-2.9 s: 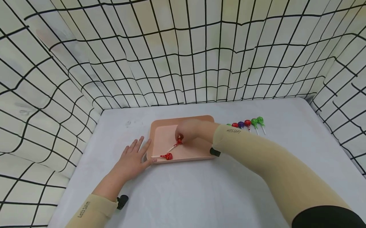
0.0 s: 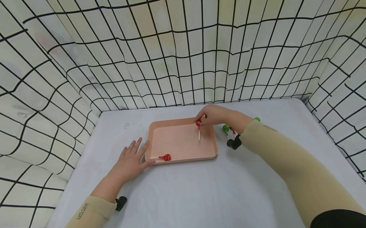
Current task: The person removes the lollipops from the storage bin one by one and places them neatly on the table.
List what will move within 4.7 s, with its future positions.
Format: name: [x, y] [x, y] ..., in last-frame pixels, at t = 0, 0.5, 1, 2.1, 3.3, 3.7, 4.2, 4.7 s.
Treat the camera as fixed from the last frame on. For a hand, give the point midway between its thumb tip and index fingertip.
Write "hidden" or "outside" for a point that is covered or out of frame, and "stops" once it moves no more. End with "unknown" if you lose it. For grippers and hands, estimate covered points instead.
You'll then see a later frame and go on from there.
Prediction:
red lollipop: [198, 125] [217, 120] [241, 119] [264, 121] stops
right hand: [190, 124] [208, 119] [231, 118] [254, 119] [250, 114] [235, 117] [207, 121] [182, 131]

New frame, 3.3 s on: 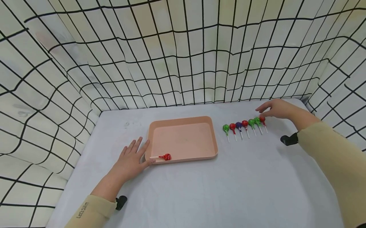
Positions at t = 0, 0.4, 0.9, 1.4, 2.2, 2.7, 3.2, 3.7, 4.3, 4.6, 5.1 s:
red lollipop: [166, 157] [166, 157] [166, 157] [166, 157] [166, 157] [166, 157] [165, 156] [174, 146] stops
right hand: [250, 114] [235, 117] [207, 121] [182, 131] [165, 151] [160, 156] [160, 157] [170, 146] [171, 140] [170, 143] [171, 144]

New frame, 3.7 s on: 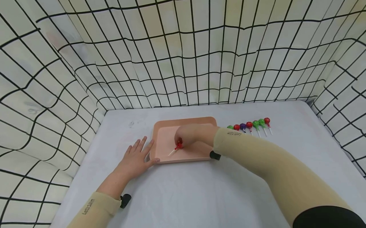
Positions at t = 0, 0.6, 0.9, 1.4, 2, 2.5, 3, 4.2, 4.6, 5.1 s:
red lollipop: [178, 146] [181, 145] [181, 145] [181, 145] [182, 139] [191, 132] [212, 121] [275, 119] stops
right hand: [174, 146] [175, 140] [175, 143] [175, 144] [174, 138] [183, 130] [204, 120] [266, 118] stops

